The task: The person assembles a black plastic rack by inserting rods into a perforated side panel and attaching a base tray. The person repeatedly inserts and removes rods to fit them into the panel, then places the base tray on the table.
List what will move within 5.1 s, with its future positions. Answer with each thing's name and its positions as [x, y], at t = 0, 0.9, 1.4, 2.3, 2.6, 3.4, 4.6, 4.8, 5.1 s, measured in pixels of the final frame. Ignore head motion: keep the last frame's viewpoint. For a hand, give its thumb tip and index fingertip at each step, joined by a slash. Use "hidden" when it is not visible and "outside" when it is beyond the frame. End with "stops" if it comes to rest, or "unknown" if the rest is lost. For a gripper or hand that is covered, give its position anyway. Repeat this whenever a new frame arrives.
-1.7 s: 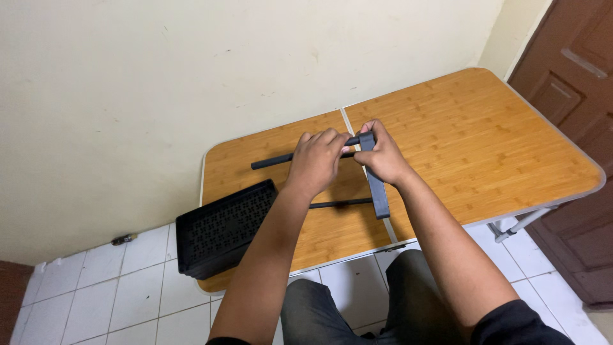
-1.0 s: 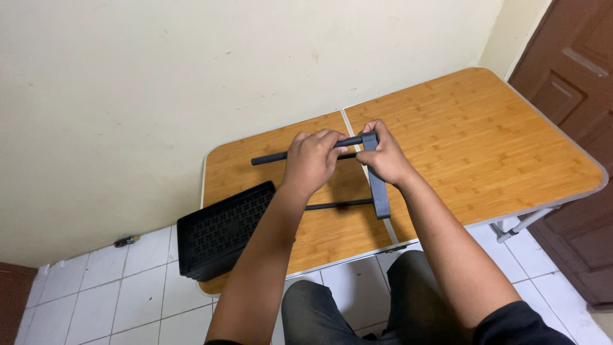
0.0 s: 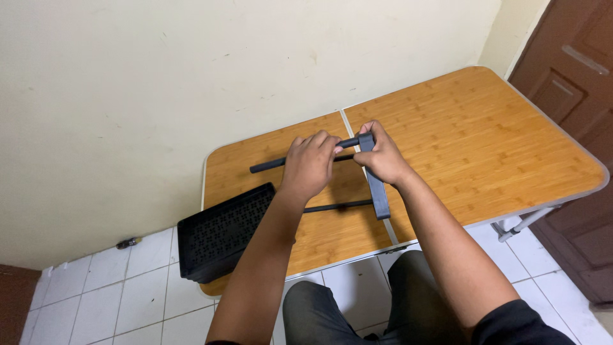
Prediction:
black perforated plastic panel: [375, 180] [368, 173] [365, 172] [365, 164] [363, 166] [358, 158] stops
black rod: [305, 156] [296, 155] [292, 153] [274, 162] [275, 166] [246, 194] [214, 244] [217, 246] [222, 246]
black rod: [335, 206] [331, 222] [328, 224] [329, 221] [324, 222] stops
left hand: [339, 147]/[338, 144] [330, 148]/[329, 141] [316, 146]/[318, 137] [290, 160]/[300, 148] [294, 163]/[298, 154] [262, 197]/[262, 186] [189, 260]/[192, 250] [193, 261]/[195, 252] [195, 262]/[202, 251]
right hand: [359, 157]/[363, 137] [352, 161]/[355, 114] [347, 146]/[357, 109] [348, 139]/[362, 109] [341, 135]/[351, 106] [301, 183]/[294, 174] [251, 233]/[246, 228] stops

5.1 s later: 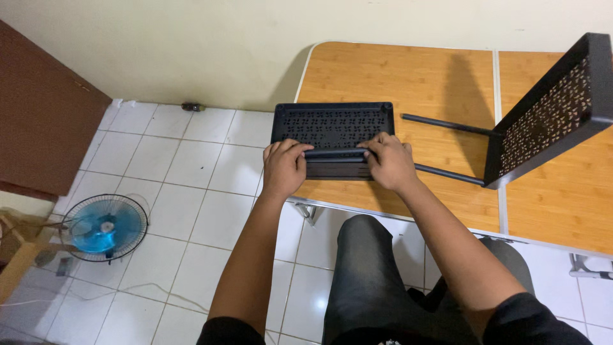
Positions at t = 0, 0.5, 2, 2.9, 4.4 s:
black perforated plastic panel: [548, 117] [548, 117] [548, 117] [548, 117] [519, 126]
left hand: [301, 156]/[311, 148] [306, 150]/[309, 146] [309, 156]/[308, 149] [317, 158]/[316, 149] [450, 185]/[458, 176]
right hand: [367, 155]/[360, 147] [371, 150]/[366, 146] [376, 154]/[374, 152] [440, 155]/[440, 130] [494, 197]/[523, 176]

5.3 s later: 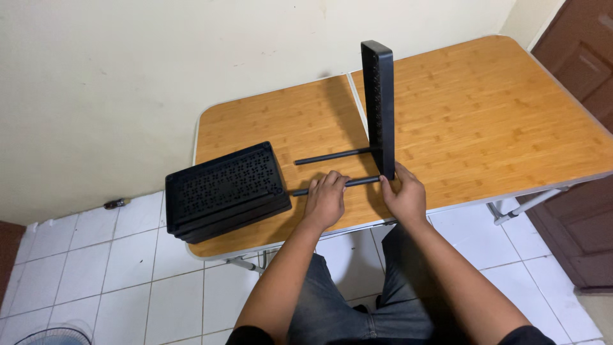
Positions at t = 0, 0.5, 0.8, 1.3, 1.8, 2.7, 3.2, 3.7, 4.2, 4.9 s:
black perforated plastic panel: [380, 110] [380, 122] [380, 143] [371, 140] stops
black rod: [336, 185] [335, 184] [333, 186] [324, 187] [328, 186] [328, 184] [330, 190] stops
left hand: [341, 190]/[348, 180] [335, 192]/[348, 178] [333, 193]/[345, 179] [344, 191]/[346, 179] [349, 188]/[342, 184] [337, 187]/[342, 187] [359, 183]/[358, 183] stops
right hand: [383, 177]/[392, 161] [387, 172]/[396, 155] [386, 173]/[394, 158] [373, 161]/[378, 138] [373, 141]/[368, 124] [377, 135]/[368, 123] stops

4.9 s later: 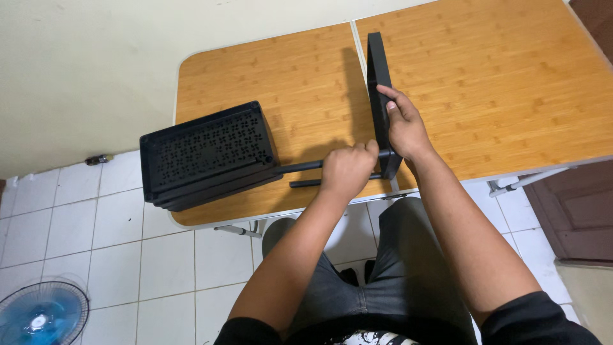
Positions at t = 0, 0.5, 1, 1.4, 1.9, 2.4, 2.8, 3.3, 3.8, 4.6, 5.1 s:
left hand: [363, 155]/[364, 156] [364, 157]/[367, 160] [362, 165]/[366, 161] [370, 166]/[373, 153] [367, 157]/[368, 158] [368, 165]/[369, 162] [369, 169]/[371, 145] [363, 159]/[364, 154] [363, 165]/[365, 161] [368, 165]/[371, 156] [367, 164]/[370, 164]

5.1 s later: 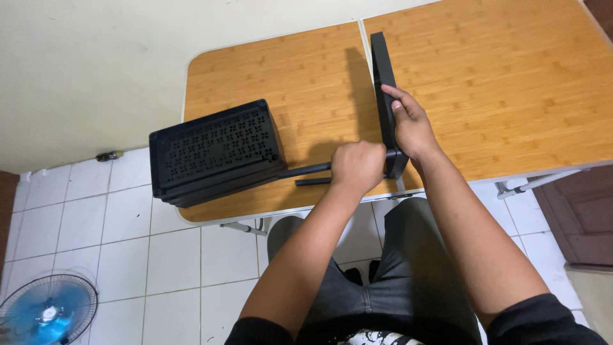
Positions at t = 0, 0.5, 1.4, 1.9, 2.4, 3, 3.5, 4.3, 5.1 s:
left hand: [371, 163]/[374, 163] [374, 165]/[374, 156] [365, 163]/[369, 156] [366, 169]/[367, 164] [374, 181]/[376, 152] [365, 163]/[369, 162] [364, 162]/[368, 157] [371, 153]/[370, 151] [373, 157]/[375, 143]

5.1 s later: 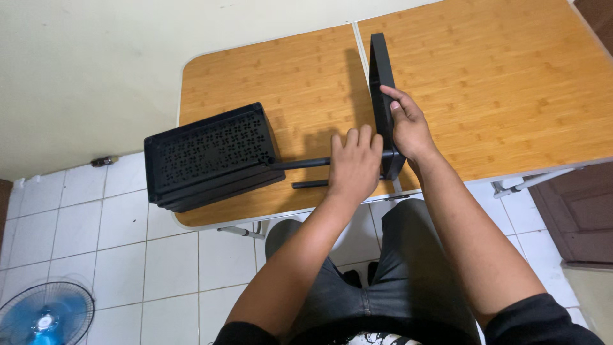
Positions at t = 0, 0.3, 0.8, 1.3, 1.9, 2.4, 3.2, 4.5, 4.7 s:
left hand: [372, 160]/[373, 147] [374, 173]/[373, 156] [368, 165]/[370, 161] [369, 162]/[370, 162] [379, 165]/[378, 146] [370, 165]/[379, 151] [367, 158]/[370, 157] [379, 161]/[382, 151] [381, 163]/[379, 147]

